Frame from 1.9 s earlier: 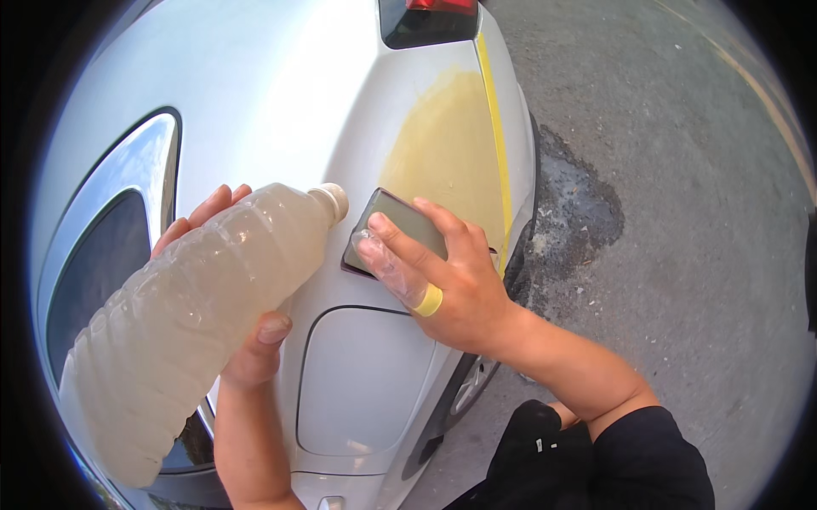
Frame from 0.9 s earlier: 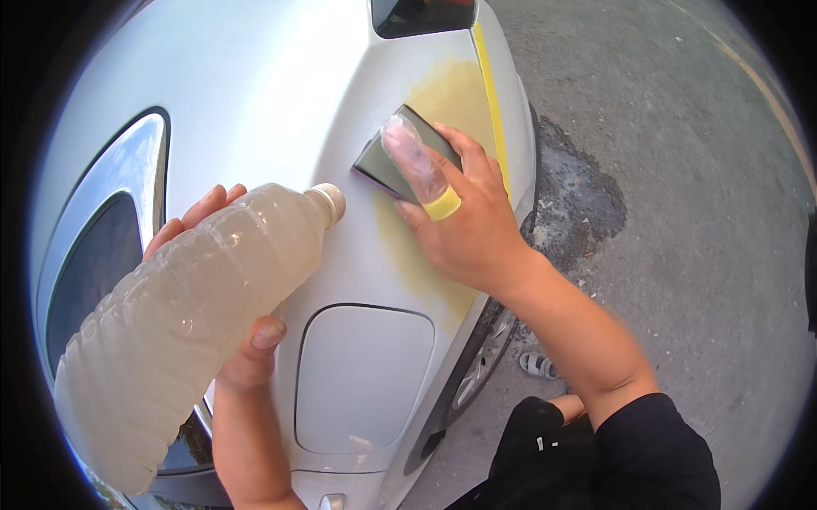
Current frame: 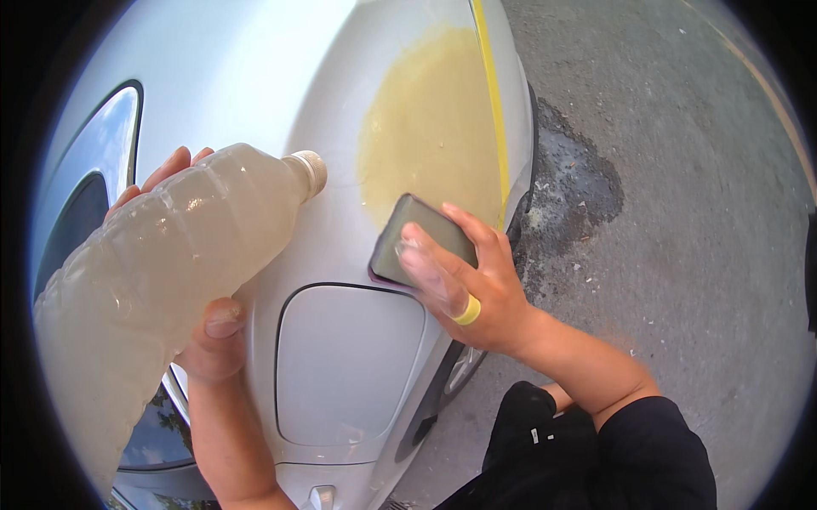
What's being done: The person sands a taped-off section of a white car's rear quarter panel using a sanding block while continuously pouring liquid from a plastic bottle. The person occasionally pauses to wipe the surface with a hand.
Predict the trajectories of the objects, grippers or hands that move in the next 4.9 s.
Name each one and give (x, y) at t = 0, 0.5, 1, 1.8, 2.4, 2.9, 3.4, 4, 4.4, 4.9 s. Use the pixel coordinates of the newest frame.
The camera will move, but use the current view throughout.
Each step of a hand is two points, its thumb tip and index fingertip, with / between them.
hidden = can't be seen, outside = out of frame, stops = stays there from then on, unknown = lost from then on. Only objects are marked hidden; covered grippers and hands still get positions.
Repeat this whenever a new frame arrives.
clear plastic water bottle: (156, 278) (166, 271) (169, 271) (123, 282) (134, 281) (134, 284) (133, 284) (152, 296) (150, 298) (144, 297)
gray and purple sanding block: (421, 245) (456, 298) (454, 300) (395, 200) (376, 154) (395, 62) (399, 49) (379, 161) (366, 169) (362, 136)
left hand: (252, 308)/(129, 171) (236, 318)/(127, 172) (241, 315)/(132, 171) (190, 295)/(117, 184) (221, 297)/(124, 186) (221, 291)/(126, 195) (220, 306)/(126, 193) (242, 316)/(136, 204) (238, 316)/(133, 209) (225, 307)/(129, 205)
right hand: (419, 275)/(402, 255) (445, 322)/(441, 307) (443, 323)/(443, 305) (391, 251)/(381, 191) (371, 207)/(362, 135) (387, 93)/(388, 34) (392, 95)/(392, 36) (381, 193)/(355, 139) (365, 218)/(341, 157) (360, 181)/(358, 111)

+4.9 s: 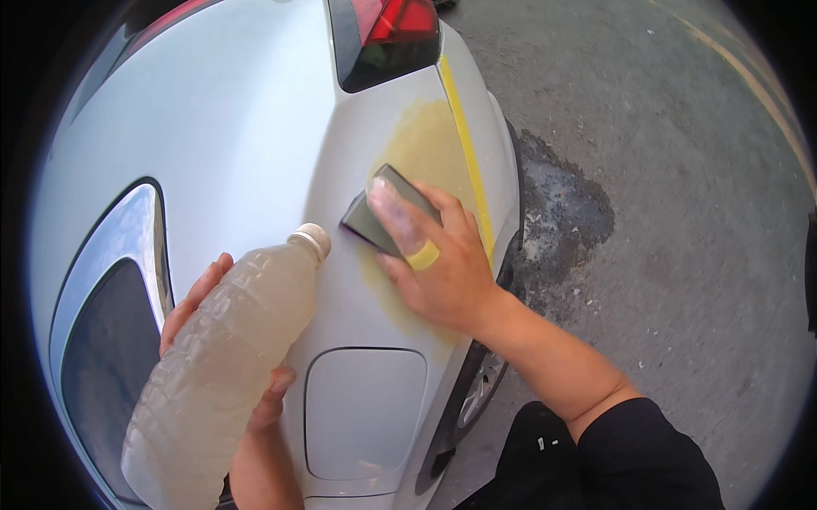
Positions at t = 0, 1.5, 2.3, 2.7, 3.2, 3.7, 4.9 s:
clear plastic water bottle: (220, 363) (215, 352) (216, 348) (212, 358) (217, 356) (226, 354) (236, 347)
gray and purple sanding block: (391, 214) (405, 207) (390, 245) (384, 255) (422, 253) (443, 280) (454, 182)
left hand: (302, 371)/(188, 279) (306, 354)/(189, 264) (301, 350)/(189, 262) (304, 356)/(188, 265) (313, 362)/(196, 262) (327, 365)/(206, 264) (320, 375)/(197, 263)
right hand: (391, 253)/(386, 194) (396, 245)/(400, 187) (395, 286)/(379, 236) (391, 289)/(363, 250) (417, 297)/(413, 242) (437, 321)/(441, 272) (440, 207)/(462, 153)

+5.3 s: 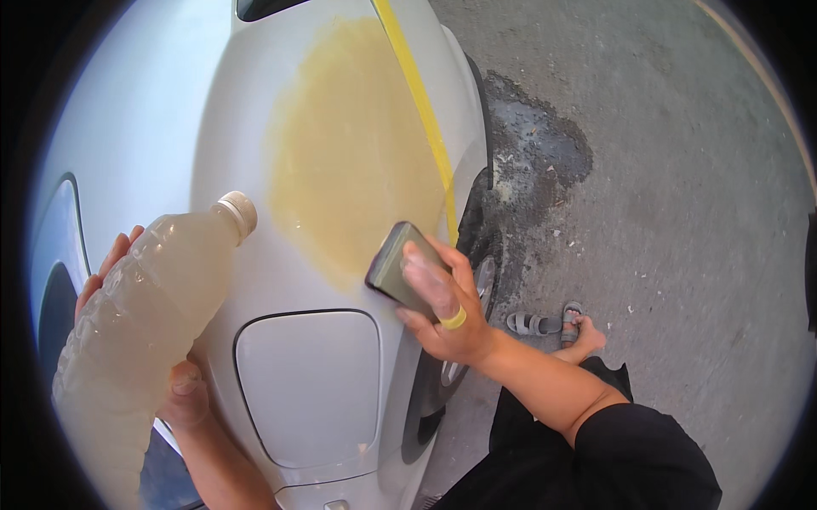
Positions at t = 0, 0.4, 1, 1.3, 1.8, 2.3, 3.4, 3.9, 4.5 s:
clear plastic water bottle: (140, 329) (150, 320) (144, 310) (148, 309) (142, 315) (142, 313) (147, 339) (151, 365) (103, 189)
gray and purple sanding block: (408, 269) (427, 310) (373, 270) (422, 314) (394, 237) (417, 182) (414, 273) (401, 254) (356, 199)
left hand: (198, 370)/(101, 253) (205, 371)/(100, 248) (172, 381)/(90, 246) (164, 388)/(96, 239) (165, 391)/(91, 241) (173, 385)/(97, 244) (213, 368)/(102, 254) (232, 367)/(120, 278) (151, 207)/(111, 136)
right hand: (402, 308)/(406, 262) (415, 339)/(422, 305) (375, 318)/(359, 280) (413, 348)/(410, 322) (390, 280)/(390, 224) (401, 239)/(426, 174) (406, 315)/(413, 264) (392, 298)/(396, 245) (356, 252)/(343, 184)

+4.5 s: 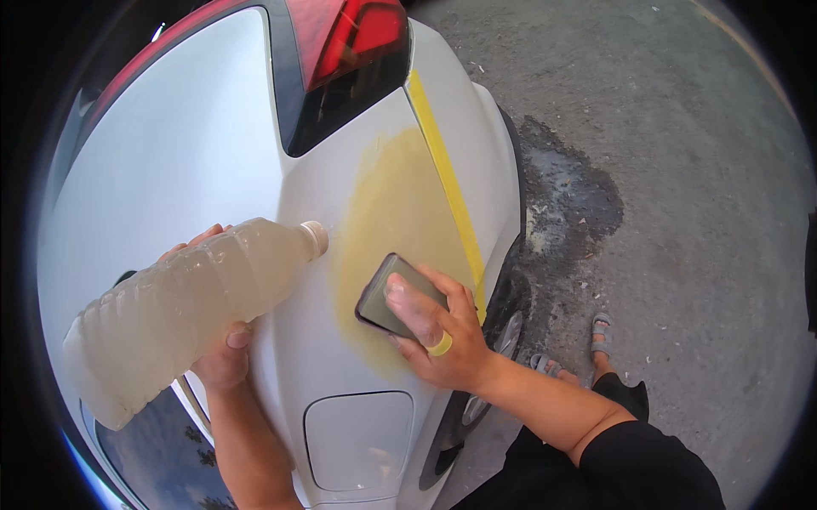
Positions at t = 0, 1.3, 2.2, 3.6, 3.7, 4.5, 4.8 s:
clear plastic water bottle: (189, 303) (155, 240) (172, 269) (161, 281) (158, 279) (170, 288) (183, 310)
gray and purple sanding block: (401, 298) (403, 319) (404, 315) (382, 181) (372, 219) (404, 159) (415, 138)
left hand: (245, 334)/(178, 240) (204, 250)/(158, 184) (201, 283)/(160, 218) (202, 294)/(155, 232) (201, 294)/(156, 230) (214, 302)/(156, 225) (225, 331)/(156, 249)
right hand: (399, 335)/(391, 294) (400, 350)/(390, 308) (403, 337)/(393, 296) (377, 241)/(367, 186) (369, 270)/(356, 215) (392, 216)/(402, 151) (401, 194)/(408, 126)

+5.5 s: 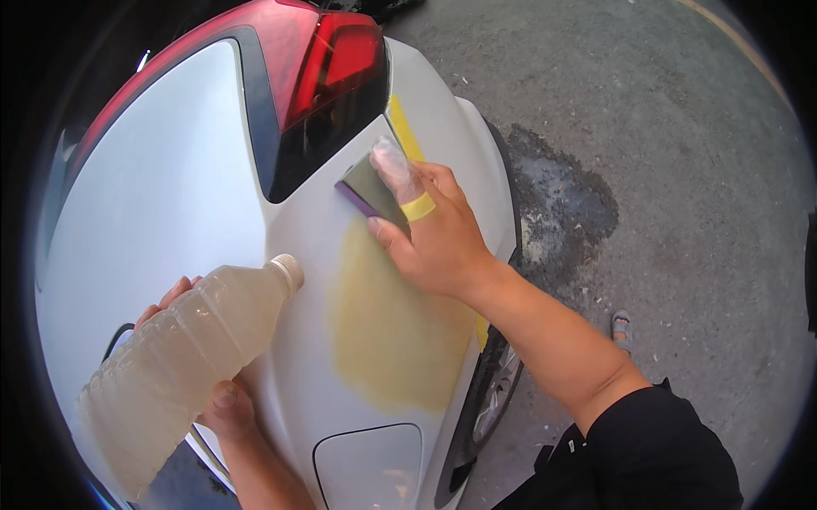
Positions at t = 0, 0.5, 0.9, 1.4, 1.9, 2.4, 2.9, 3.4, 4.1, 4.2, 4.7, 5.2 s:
clear plastic water bottle: (183, 361) (183, 362) (181, 367) (191, 360) (187, 355) (183, 353) (184, 344) (188, 344) (181, 348) (185, 350) (188, 352) (193, 356)
gray and purple sanding block: (379, 193) (384, 192) (380, 208) (402, 283) (387, 225) (374, 178) (362, 260) (359, 307) (395, 228) (421, 301) (429, 254) (400, 183)
left hand: (225, 384)/(148, 297) (228, 392)/(149, 296) (235, 396)/(151, 298) (238, 393)/(154, 298) (236, 385)/(150, 294) (243, 385)/(151, 292) (235, 378)/(146, 286) (229, 370)/(145, 292) (235, 379)/(153, 285) (236, 379)/(153, 284) (240, 390)/(147, 295) (227, 397)/(145, 307)
right hand: (376, 248)/(376, 179) (386, 245)/(393, 175) (387, 267)/(384, 204) (397, 304)/(395, 244) (390, 264)/(387, 197) (374, 243)/(376, 172) (366, 302)/(352, 234) (360, 335)/(338, 279) (398, 273)/(400, 208) (415, 325)/(414, 267) (416, 283)/(427, 225) (396, 226)/(408, 157)

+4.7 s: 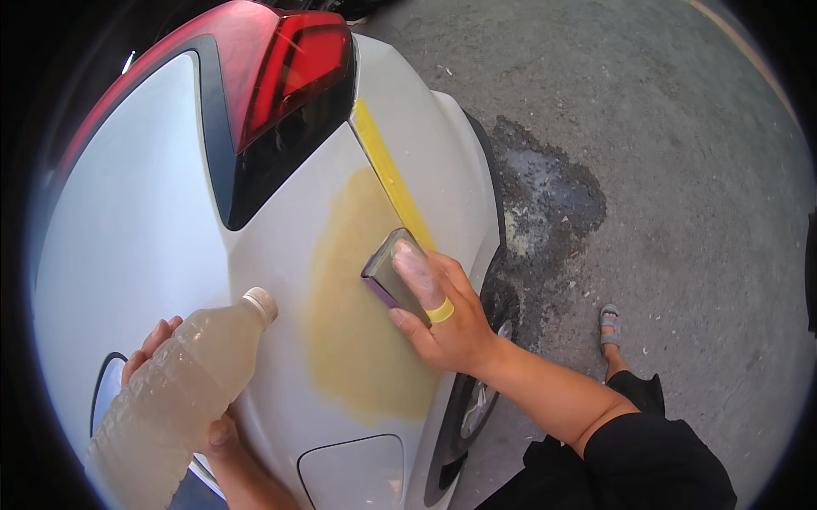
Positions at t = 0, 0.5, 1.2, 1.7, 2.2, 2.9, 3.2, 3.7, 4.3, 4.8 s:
clear plastic water bottle: (176, 395) (181, 396) (189, 395) (191, 393) (198, 393) (198, 397) (198, 398) (198, 388) stops
gray and purple sanding block: (402, 275) (370, 203) (358, 186) (381, 230) (370, 213) (363, 196) (363, 193) (374, 221) (360, 191) (369, 219)
left hand: (228, 431)/(130, 338) (218, 435)/(130, 350) (209, 437)/(130, 360) (199, 434)/(128, 366) (205, 437)/(132, 371) (185, 429)/(133, 373) (183, 431)/(129, 372) (199, 419)/(134, 360) (203, 418)/(135, 359) (206, 411)/(143, 353)
right hand: (391, 305)/(399, 246) (368, 247)/(377, 175) (357, 221)/(364, 155) (379, 270)/(381, 208) (370, 252)/(372, 192) (365, 238)/(368, 168) (365, 245)/(366, 179) (378, 264)/(376, 200) (364, 244)/(360, 182) (372, 282)/(371, 219)

